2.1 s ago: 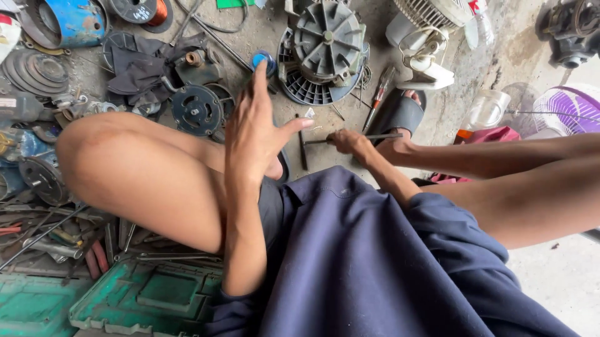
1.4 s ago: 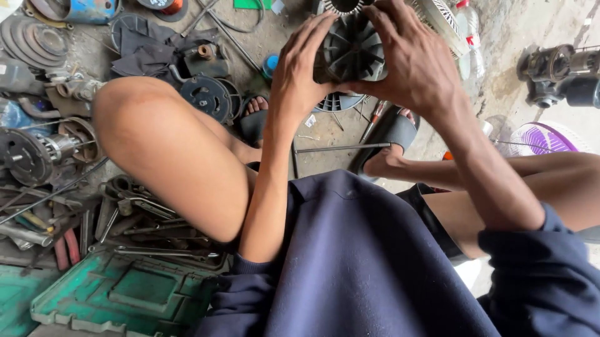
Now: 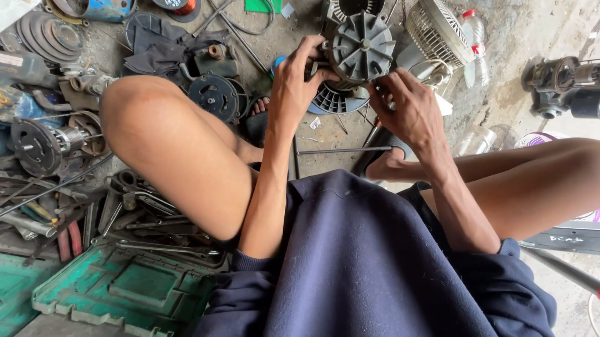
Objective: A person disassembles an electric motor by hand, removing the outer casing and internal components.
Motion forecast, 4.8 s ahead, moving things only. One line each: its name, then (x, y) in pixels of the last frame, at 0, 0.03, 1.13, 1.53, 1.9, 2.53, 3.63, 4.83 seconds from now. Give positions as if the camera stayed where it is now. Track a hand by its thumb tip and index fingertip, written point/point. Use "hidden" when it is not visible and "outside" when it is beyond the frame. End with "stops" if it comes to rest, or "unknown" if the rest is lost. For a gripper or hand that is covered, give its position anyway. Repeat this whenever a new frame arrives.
green electric pump motor: (358, 51) (358, 51) (340, 58) (345, 57) (347, 58) (346, 60) (342, 59) (339, 65)
left hand: (330, 73)/(322, 37) (330, 73)/(323, 38) (348, 100)/(318, 39) (349, 96)/(323, 40) (351, 95)/(324, 42) (349, 99)/(324, 43) (345, 100)/(320, 46) (327, 106)/(291, 73)
right hand: (368, 86)/(381, 88) (369, 85)/(381, 87) (342, 92)/(348, 11) (350, 92)/(339, 20) (341, 93)/(346, 19) (353, 97)/(334, 28) (346, 93)/(336, 24) (345, 102)/(340, 18)

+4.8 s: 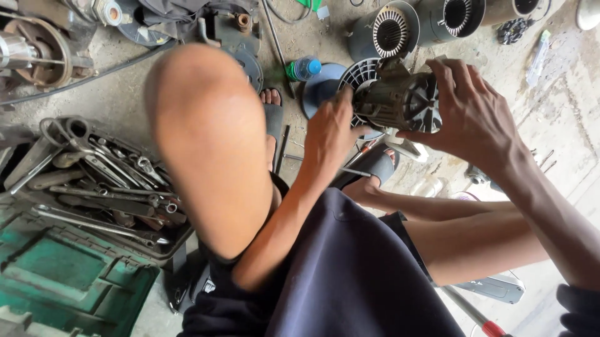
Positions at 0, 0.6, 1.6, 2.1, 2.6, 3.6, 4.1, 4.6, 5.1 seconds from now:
green electric pump motor: (401, 99) (402, 99) (401, 105) (388, 106) (397, 104) (397, 96) (398, 90) (430, 112) (447, 126)
left hand: (370, 131)/(348, 87) (369, 121)/(375, 101) (361, 119)/(370, 104) (381, 123)/(377, 105) (384, 117)/(377, 109) (376, 114)/(375, 106) (379, 111)/(373, 102) (405, 129)/(391, 111) (452, 109)/(404, 111)
right hand: (399, 137)/(432, 60) (394, 136)/(429, 69) (398, 138)/(416, 76) (391, 127)/(394, 94) (408, 118)/(402, 102) (383, 105)/(425, 70) (383, 103)/(423, 71) (514, 109)/(493, 123) (472, 140)/(423, 170)

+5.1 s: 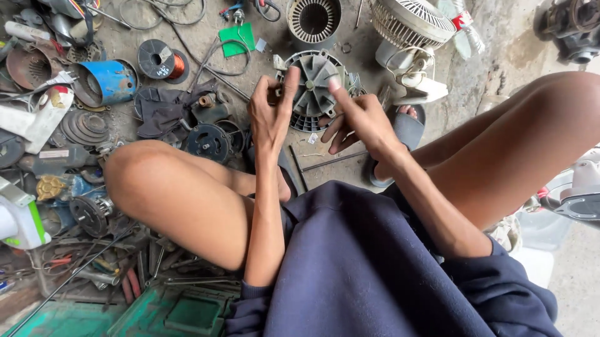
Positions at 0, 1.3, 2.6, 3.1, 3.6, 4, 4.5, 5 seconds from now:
green electric pump motor: (314, 84) (309, 87) (322, 90) (317, 99) (316, 93) (307, 97) (304, 111) (318, 113)
left hand: (293, 75)/(287, 94) (259, 89)/(289, 96) (304, 83)/(300, 115) (322, 94)/(295, 98) (325, 96)/(295, 110) (335, 135)/(280, 107) (322, 139)/(271, 96) (318, 139)/(298, 114)
right hand: (333, 84)/(330, 130) (324, 83)/(326, 66) (324, 97)/(343, 133) (327, 97)/(346, 135) (325, 96)/(351, 137) (305, 109)/(316, 52) (320, 148)/(275, 90) (315, 139)/(278, 104)

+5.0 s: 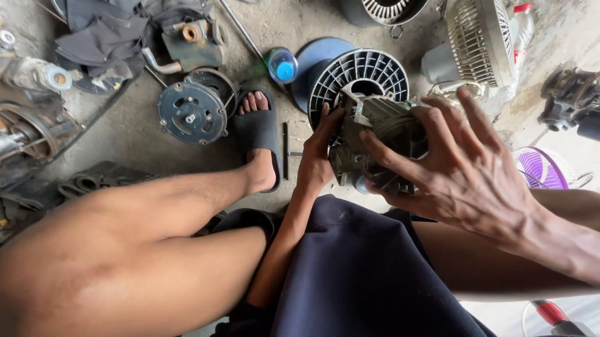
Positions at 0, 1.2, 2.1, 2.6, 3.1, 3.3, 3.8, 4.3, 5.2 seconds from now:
green electric pump motor: (384, 140) (382, 146) (380, 145) (410, 160) (510, 253) (541, 312) outside outside outside
left hand: (351, 150)/(343, 113) (360, 156)/(348, 115) (362, 160)/(349, 114) (373, 188)/(347, 110) (424, 301)/(408, 177) outside/(410, 277) unknown
right hand: (381, 188)/(363, 131) (373, 190)/(374, 127) (360, 194)/(368, 125) (406, 209)/(443, 133) (514, 313)/outside outside outside outside outside

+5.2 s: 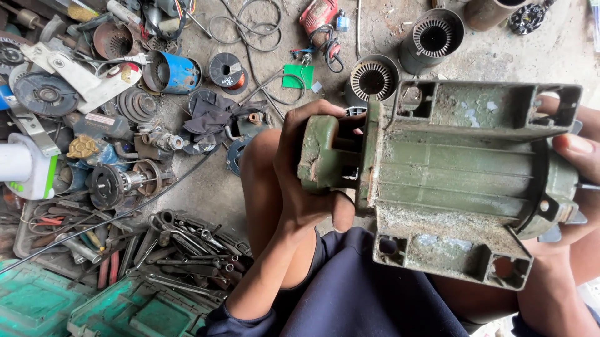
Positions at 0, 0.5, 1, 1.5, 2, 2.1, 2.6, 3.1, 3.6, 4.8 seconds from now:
green electric pump motor: (441, 173) (445, 173) (424, 170) (430, 166) (440, 115) (446, 115) (444, 119) (432, 144) (447, 236) (386, 294)
left hand: (351, 235)/(338, 116) (356, 224)/(345, 116) (360, 209)/(343, 118) (372, 211)/(348, 117) (353, 108)/(357, 120) (358, 106)/(358, 127) (365, 112)/(369, 122) (361, 141)/(356, 119) (390, 221)/(388, 200) (362, 276)/(356, 262)
right hand: (480, 202)/(562, 144) (488, 208)/(560, 140) (467, 223)/(524, 139) (468, 216)/(547, 118) outside/(528, 62) outside/(533, 60) (577, 122)/(527, 60) (475, 223)/(534, 102) (470, 313)/(524, 219) outside/(433, 291)

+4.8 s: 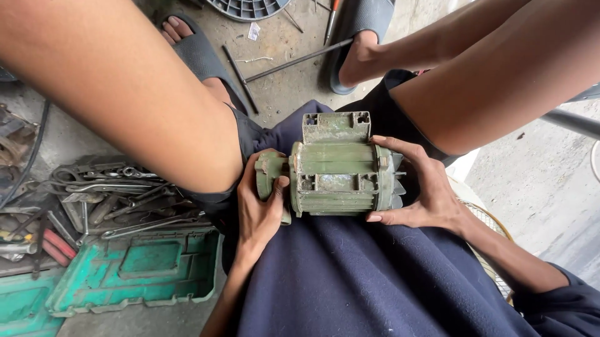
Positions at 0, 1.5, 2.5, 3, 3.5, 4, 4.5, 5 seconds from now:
green electric pump motor: (328, 173) (324, 173) (324, 171) (326, 174) (325, 178) (327, 187) (322, 204) (337, 195)
left hand: (289, 176)/(281, 153) (288, 173)/(280, 152) (287, 175)/(281, 150) (293, 195)/(272, 162) (297, 199)/(272, 160) (299, 219)/(274, 163) (300, 227)/(262, 150) (370, 219)/(348, 174)
right hand: (369, 217)/(380, 137) (358, 212)/(373, 143) (363, 217)/(380, 148) (374, 201)/(366, 138) (375, 189)/(368, 142) (375, 203)/(353, 154) (368, 234)/(348, 157) (371, 253)/(355, 162)

